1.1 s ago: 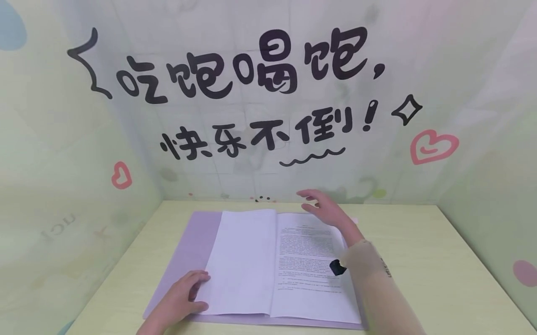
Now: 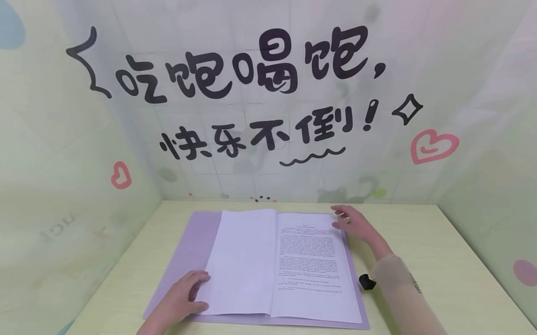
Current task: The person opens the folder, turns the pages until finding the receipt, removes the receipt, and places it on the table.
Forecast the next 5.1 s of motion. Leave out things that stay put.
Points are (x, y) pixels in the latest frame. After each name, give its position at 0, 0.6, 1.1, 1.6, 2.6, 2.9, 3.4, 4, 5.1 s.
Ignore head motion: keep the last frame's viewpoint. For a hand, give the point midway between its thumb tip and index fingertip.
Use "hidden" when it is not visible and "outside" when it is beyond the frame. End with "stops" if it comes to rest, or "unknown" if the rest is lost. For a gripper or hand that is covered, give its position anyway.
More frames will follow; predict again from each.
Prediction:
white page with dense printed text: (310, 262) (310, 263) (311, 262) (311, 263) (311, 263) (310, 261) (310, 258) (310, 255) (272, 249)
right hand: (325, 215) (326, 226) (326, 229) (325, 229) (326, 223) (328, 223) (328, 218) (323, 206) (260, 186)

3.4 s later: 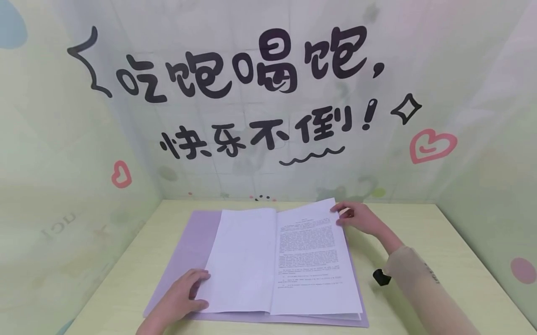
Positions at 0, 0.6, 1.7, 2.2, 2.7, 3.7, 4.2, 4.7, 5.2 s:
white page with dense printed text: (310, 257) (309, 253) (272, 247) (258, 249) (240, 258) (241, 263) stops
right hand: (327, 217) (322, 205) (260, 185) (238, 192) (223, 208) (221, 229) (221, 229) (222, 234) (222, 237)

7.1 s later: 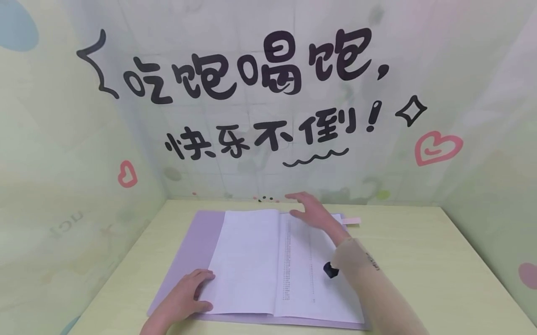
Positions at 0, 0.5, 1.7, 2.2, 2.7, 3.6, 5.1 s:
white page with sparse vertical print: (314, 263) (314, 263) (314, 264) (314, 263) (314, 263) (314, 260) (291, 252)
right hand: (280, 204) (313, 207) (329, 228) (328, 229) (328, 230) (329, 220) (288, 187)

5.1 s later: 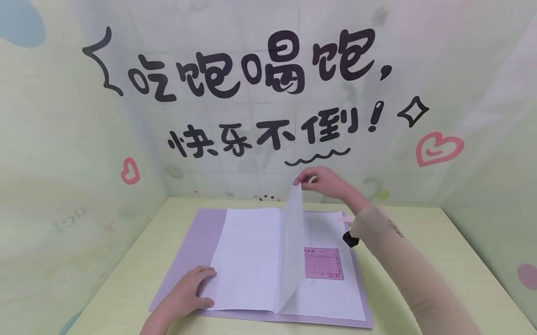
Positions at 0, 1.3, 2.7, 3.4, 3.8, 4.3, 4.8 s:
white page with sparse vertical print: (293, 249) (247, 254) (247, 263) stops
right hand: (290, 186) (230, 201) (226, 230) (226, 237) stops

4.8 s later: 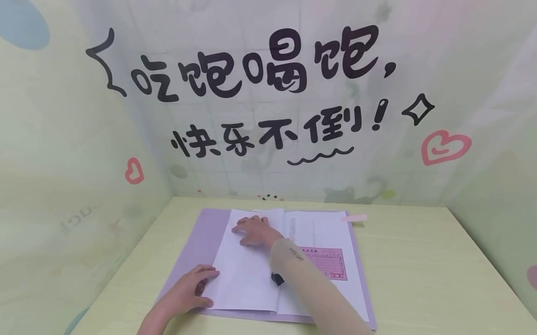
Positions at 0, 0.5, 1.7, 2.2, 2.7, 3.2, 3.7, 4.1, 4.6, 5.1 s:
pink paper receipt: (321, 262) (321, 262) (321, 262) (321, 262) (313, 260) (312, 259) (313, 258) (315, 256) (316, 255) (327, 248)
right hand: (229, 235) (242, 221) (313, 227) (331, 246) (332, 260) (331, 263) (331, 262) (331, 254) (332, 256) (342, 250)

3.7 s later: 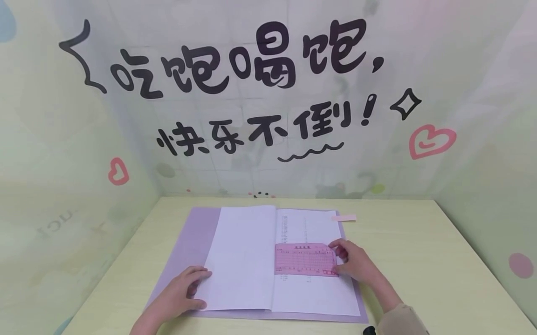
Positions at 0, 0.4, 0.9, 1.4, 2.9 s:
pink paper receipt: (305, 259) (306, 257) (306, 257) (317, 250) (382, 254)
right hand: (323, 258) (323, 250) (324, 252) (333, 245) (401, 250)

